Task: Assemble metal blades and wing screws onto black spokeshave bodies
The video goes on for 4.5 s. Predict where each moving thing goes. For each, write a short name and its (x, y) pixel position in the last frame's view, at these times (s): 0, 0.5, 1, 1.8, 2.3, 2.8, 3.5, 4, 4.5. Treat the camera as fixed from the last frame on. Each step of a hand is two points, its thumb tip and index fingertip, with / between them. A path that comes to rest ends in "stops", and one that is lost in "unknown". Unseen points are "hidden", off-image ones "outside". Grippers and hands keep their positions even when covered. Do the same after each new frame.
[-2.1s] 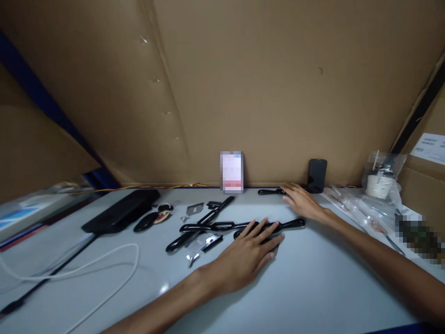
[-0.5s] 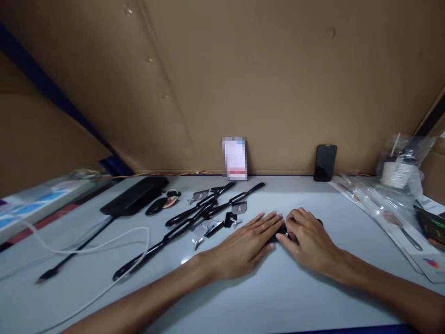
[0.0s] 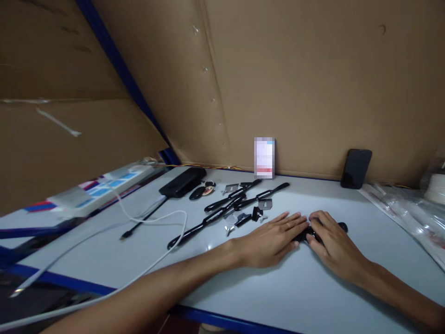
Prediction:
black blade clamp cap: hidden hidden (311, 240) (312, 239) (314, 234) (313, 237) (313, 237) (312, 234) (302, 213)
silver wing screw: hidden hidden (312, 240) (312, 238) (315, 233) (314, 235) (310, 233) (322, 219) (330, 208)
left hand: (300, 246)/(312, 225) (298, 246)/(314, 225) (296, 244)/(312, 226) (297, 244)/(312, 226) (299, 246)/(312, 226) (298, 244)/(312, 226) (298, 245)/(312, 227) (298, 245)/(313, 227) (293, 244)/(317, 239)
right hand: (309, 233)/(304, 232) (313, 233)/(309, 235) (325, 241)/(307, 204) (324, 246)/(313, 192) (321, 227)/(305, 219) (324, 240)/(321, 236) (315, 228)/(308, 235) (311, 240)/(306, 219) (333, 208)/(325, 203)

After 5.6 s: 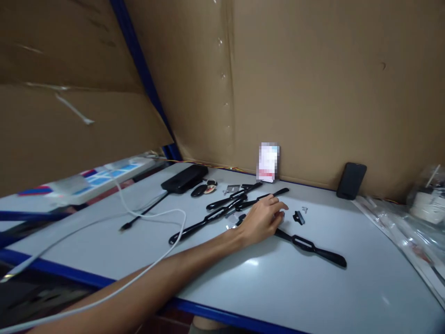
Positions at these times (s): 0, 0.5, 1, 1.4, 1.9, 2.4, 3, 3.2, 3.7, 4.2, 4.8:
black blade clamp cap: (299, 217) (299, 217) (299, 217) (299, 217) (299, 217) (299, 217) (299, 217) (302, 220) (317, 222) stops
left hand: (281, 212)/(289, 212) (280, 211)/(288, 212) (282, 214)/(288, 219) (275, 199)/(285, 199) unknown

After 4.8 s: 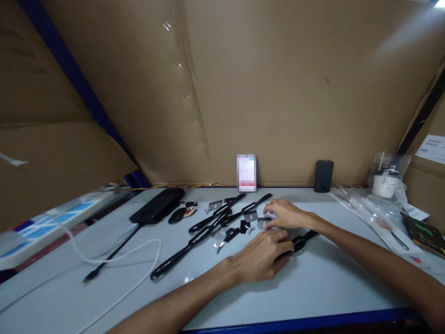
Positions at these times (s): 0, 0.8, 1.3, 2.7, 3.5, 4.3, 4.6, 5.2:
slotted metal blade: (264, 223) (272, 217) (272, 207) (320, 208) (324, 198) (299, 230) (297, 234) (301, 248)
left hand: (287, 259)/(289, 257) (287, 254)/(290, 260) (287, 253)/(292, 260) (289, 246)/(293, 241) (291, 246)/(291, 244) (293, 256)/(295, 248) (303, 252)/(297, 252) (294, 252)/(295, 247)
right hand: (266, 226)/(265, 214) (276, 220)/(276, 218) (276, 206)/(269, 207) (320, 213)/(321, 206) (327, 191)/(314, 196) (301, 226)/(296, 225) (299, 232)/(295, 229) (300, 236)/(295, 239)

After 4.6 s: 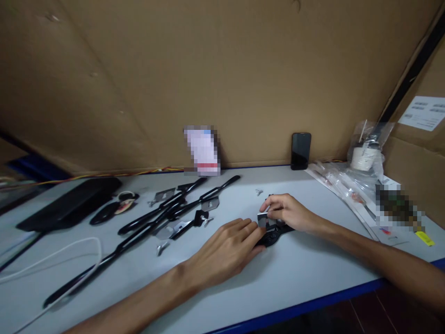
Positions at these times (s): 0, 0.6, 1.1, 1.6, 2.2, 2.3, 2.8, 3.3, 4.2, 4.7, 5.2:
slotted metal blade: (264, 220) (267, 235) (268, 240) (267, 240) (267, 240) (268, 240) (267, 240) (267, 239) (269, 244) stops
black blade clamp cap: (270, 200) (270, 200) (270, 200) (270, 200) (270, 202) (273, 205) (279, 207) (278, 207) (267, 238) stops
silver wing screw: (259, 192) (259, 192) (259, 192) (259, 192) (259, 192) (259, 192) (259, 192) (259, 192) (259, 192) (259, 192) (267, 220)
left hand: (266, 242)/(261, 241) (260, 240)/(262, 234) (250, 241)/(263, 235) (249, 241)/(255, 239) (250, 242)/(258, 237) (250, 241)/(258, 237) (250, 242)/(259, 237) (248, 242)/(251, 240) (247, 242)/(247, 239) (247, 242)/(248, 242) (248, 242)/(251, 240)
right hand: (268, 217)/(261, 214) (269, 221)/(261, 226) (273, 247)/(256, 228) (285, 192)/(281, 194) (275, 208)/(267, 202) (278, 206)/(270, 206) (279, 199)/(288, 202) (279, 209)/(285, 208) (272, 211)/(271, 213) (259, 195)/(258, 196) (268, 223)/(267, 224)

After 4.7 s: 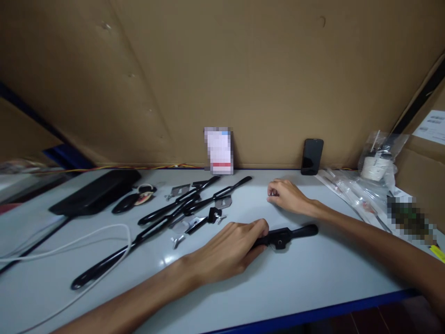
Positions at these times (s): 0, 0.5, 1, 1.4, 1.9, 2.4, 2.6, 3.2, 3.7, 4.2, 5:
silver wing screw: (270, 195) (282, 223) (276, 238) (276, 239) (281, 240) (281, 240) (280, 239) (281, 241) (279, 240) (276, 240) hidden
left hand: (259, 243)/(260, 243) (260, 243)/(263, 242) (261, 242)/(265, 240) (260, 243)/(265, 240) (262, 243)/(274, 234) (262, 242)/(274, 232) (262, 242)/(274, 233) (261, 242)/(272, 233) (262, 242)/(271, 236) (262, 241)/(272, 235) (261, 241)/(269, 239)
right hand: (270, 198)/(268, 198) (282, 225)/(281, 226) (276, 237)/(274, 245) (280, 238)/(278, 251) (282, 229)/(280, 226) (289, 242)/(287, 234) (288, 238)/(287, 235) (280, 245)/(277, 239) (282, 240)/(277, 246) (275, 246)/(273, 241) (271, 233)/(270, 242)

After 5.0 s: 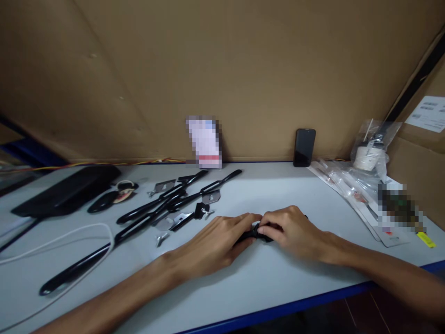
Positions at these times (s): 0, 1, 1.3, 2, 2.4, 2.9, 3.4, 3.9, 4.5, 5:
left hand: (251, 235)/(259, 232) (251, 236)/(263, 224) stops
right hand: (261, 226)/(261, 235) (267, 237)/(271, 240) (270, 233)/(265, 230) (266, 221)/(280, 236) (264, 241)/(280, 251) (267, 229)/(277, 236) (267, 218)/(270, 230) (265, 230)/(272, 242) (261, 240)/(271, 250) (269, 238)/(256, 243)

